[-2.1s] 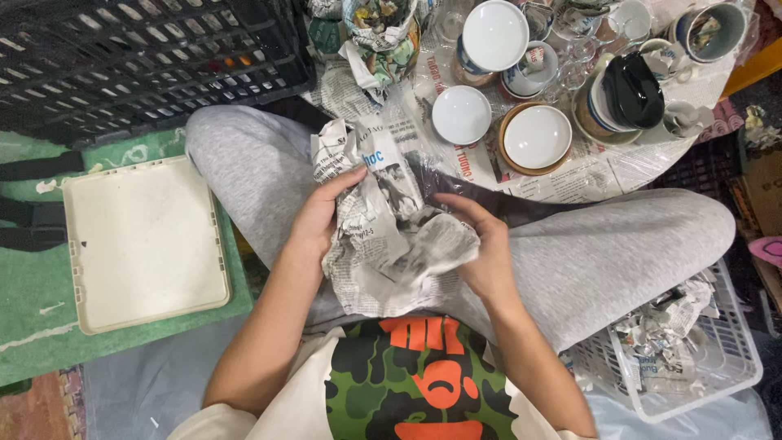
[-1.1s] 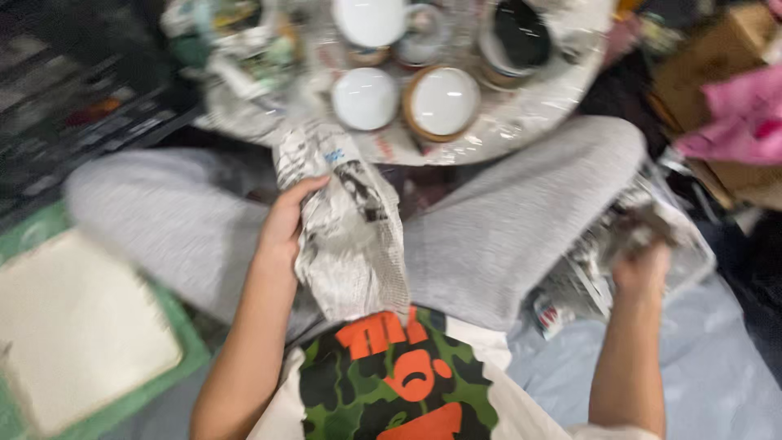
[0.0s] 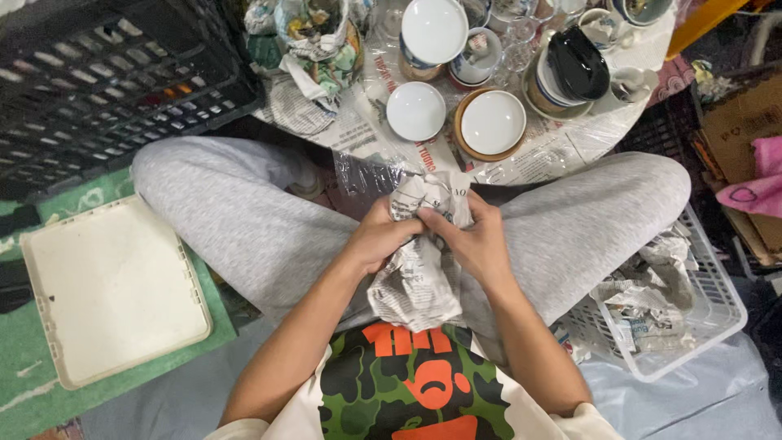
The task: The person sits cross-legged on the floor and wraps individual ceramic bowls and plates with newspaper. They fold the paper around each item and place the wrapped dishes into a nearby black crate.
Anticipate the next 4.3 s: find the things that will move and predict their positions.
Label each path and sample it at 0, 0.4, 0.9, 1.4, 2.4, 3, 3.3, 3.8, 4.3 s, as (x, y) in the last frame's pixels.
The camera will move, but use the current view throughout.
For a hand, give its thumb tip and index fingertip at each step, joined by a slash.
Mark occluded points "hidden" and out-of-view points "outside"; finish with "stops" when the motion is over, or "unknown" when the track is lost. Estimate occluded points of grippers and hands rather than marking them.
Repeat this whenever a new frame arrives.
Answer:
newspaper-wrapped bundle: (420, 251) (417, 242) (412, 238) (418, 234) (425, 237) (413, 238) (405, 220) (394, 215) (407, 217)
left hand: (423, 226)/(431, 207) (416, 227)/(421, 190) (406, 221)/(410, 166) (401, 214)/(416, 201) (413, 218)/(415, 188) (410, 211)/(415, 184) (401, 190)/(405, 185) (377, 162)/(375, 187) (407, 207)/(401, 200)
right hand: (424, 212)/(428, 198) (426, 200)/(426, 183) (406, 208)/(418, 186) (423, 197)/(421, 188) (422, 197)/(436, 170) (417, 204)/(415, 193) (406, 247)/(444, 165) (422, 235)/(415, 220) (431, 219)/(425, 209)

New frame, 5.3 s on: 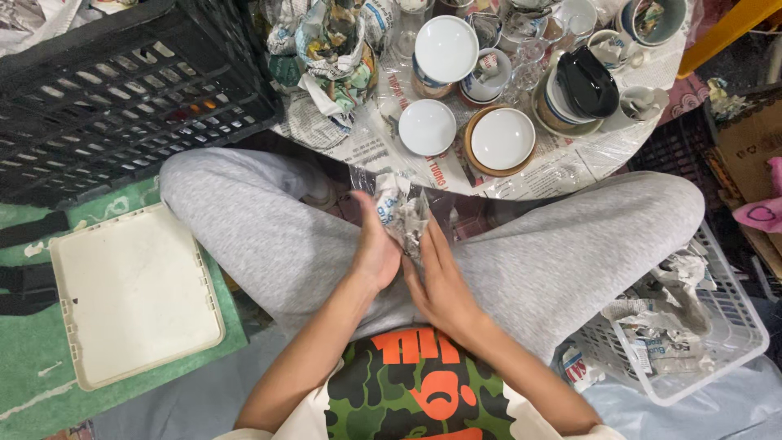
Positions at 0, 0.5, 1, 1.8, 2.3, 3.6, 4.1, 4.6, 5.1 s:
newspaper-wrapped bundle: (403, 214) (421, 225) (415, 252) (439, 250) (430, 271) (402, 185) (384, 85) (371, 78) (383, 123)
left hand: (360, 194)/(402, 185) (405, 213)/(424, 203) (442, 264)/(437, 243) (430, 253)/(427, 237) (465, 293)/(466, 269) (423, 161)/(418, 166) (426, 48)/(405, 46) (417, 60)/(396, 46) (424, 80)/(403, 67)
right hand: (406, 265)/(421, 220) (414, 261)/(421, 232) (408, 281)/(410, 283) (434, 265)/(431, 233) (415, 301)/(410, 284) (465, 145)/(452, 182) (413, 52)/(418, 71) (393, 47)/(380, 81) (409, 114)/(404, 118)

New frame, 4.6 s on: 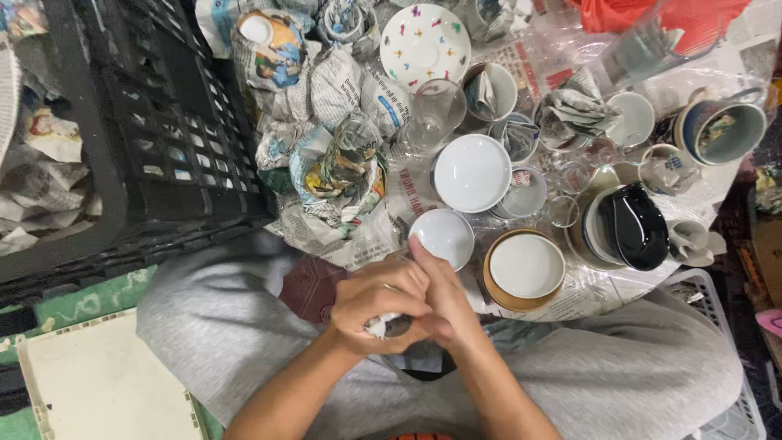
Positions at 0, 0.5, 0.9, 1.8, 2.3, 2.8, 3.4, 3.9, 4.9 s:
newspaper-wrapped bundle: (389, 325) (398, 324) (395, 319) (410, 58) (334, 80) (336, 85) (341, 77) (335, 74) (335, 74)
left hand: (450, 327)/(423, 307) (455, 319)/(429, 302) (451, 315)/(426, 297) (449, 91)/(451, 29) (357, 100)/(351, 67) (358, 112)/(333, 95) (362, 103)/(339, 86) (461, 132)/(463, 119) (458, 287)/(463, 262)
right hand: (414, 227)/(396, 263) (426, 255)/(419, 250) (412, 271)/(401, 255) (576, 85)/(481, 64) (597, 196)/(563, 176) (495, 261)/(493, 244) (487, 274)/(489, 259) (491, 276)/(494, 258) (552, 180)/(548, 158)

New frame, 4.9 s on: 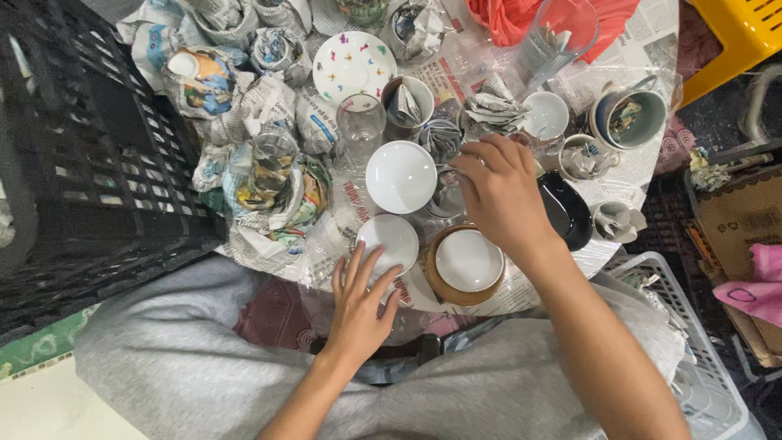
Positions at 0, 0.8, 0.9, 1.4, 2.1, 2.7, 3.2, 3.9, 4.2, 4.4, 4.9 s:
newspaper piece with blue headline: (442, 139) (466, 135) (460, 172) (370, 342) (366, 343) (362, 337) (360, 339) (347, 348) (347, 375) (339, 380) (347, 348)
left hand: (397, 293)/(398, 269) (351, 314)/(352, 296) (354, 318)/(351, 295) (356, 351)/(358, 333) (339, 335)/(352, 306) (362, 349)/(369, 319) (328, 327)/(342, 312) (312, 315)/(335, 307) (307, 317)/(336, 310) (315, 321)/(334, 311) (328, 321)/(333, 298)
right hand: (463, 182)/(454, 162) (488, 145)/(488, 103) (484, 178)/(478, 139) (388, 367)/(385, 316) (372, 381)/(379, 343) (369, 380)/(383, 345) (396, 349)/(407, 314) (395, 400)/(396, 401) (408, 400)/(399, 402) (396, 430)/(380, 420) outside/(349, 371)

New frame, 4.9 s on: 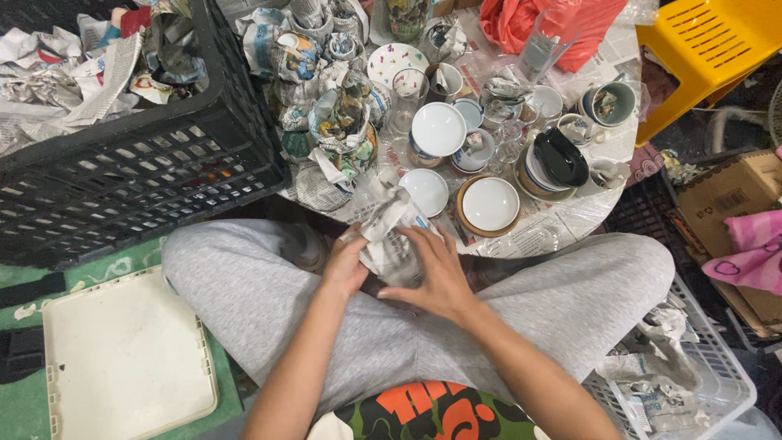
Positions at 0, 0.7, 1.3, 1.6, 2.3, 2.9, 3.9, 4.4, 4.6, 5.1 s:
newspaper piece with blue headline: (393, 235) (407, 225) (370, 248) (363, 262) (361, 271) (400, 203) (403, 196) (406, 196) (402, 195) (388, 195)
small white bowl: (423, 193) (423, 193) (423, 193) (423, 193) (421, 193) (377, 225) (393, 221) (399, 215) (397, 212) hidden
left hand: (372, 233)/(375, 219) (356, 223)/(355, 208) (315, 237)/(294, 200) (313, 268)/(317, 247) (304, 284)/(305, 246) (335, 232)/(326, 185) (370, 252)/(390, 224) (390, 246)/(392, 230) (395, 250)/(390, 232) (379, 225)/(352, 197)
right hand: (384, 295)/(402, 228) (461, 212)/(452, 209) (442, 236)/(450, 212) (429, 238)/(434, 201) (433, 211)/(427, 205) (393, 239)/(392, 219) (405, 236)/(405, 215) (422, 252)/(416, 238) (412, 237)/(409, 228) (394, 221)/(395, 204)

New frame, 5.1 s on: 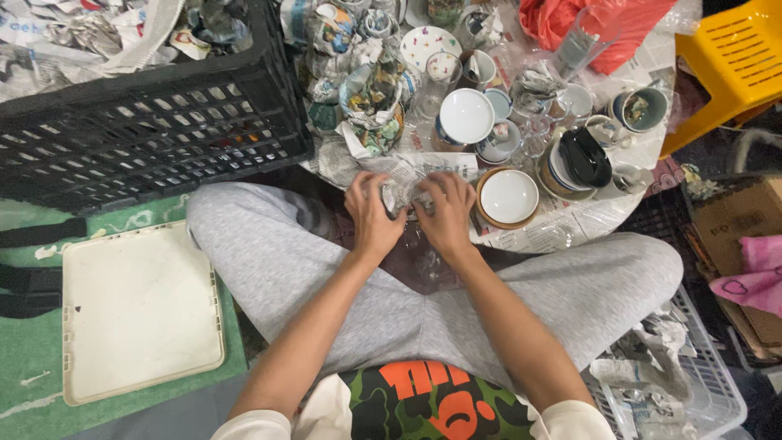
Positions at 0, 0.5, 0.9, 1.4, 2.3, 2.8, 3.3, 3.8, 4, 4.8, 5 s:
newspaper piece with blue headline: (415, 181) (419, 186) (424, 184) (427, 180) (413, 187) (412, 189) (414, 192) stops
left hand: (402, 210)/(381, 179) (406, 208)/(379, 187) (409, 209)/(384, 185) (410, 208)/(401, 195) (405, 201)/(402, 197) (405, 200)/(389, 159) (413, 203)/(410, 191) (408, 194)/(407, 157) (409, 193)/(418, 169) (408, 199)/(419, 181) (411, 197)/(417, 181)
right hand: (418, 208)/(421, 191) (440, 211)/(463, 199) (439, 211)/(446, 213) (429, 201)/(442, 196) (439, 206)/(433, 177) (433, 205)/(423, 193) (431, 205)/(423, 193) (430, 206)/(421, 193) (426, 202)/(423, 192) (421, 236)/(418, 207) (419, 231)/(418, 206)

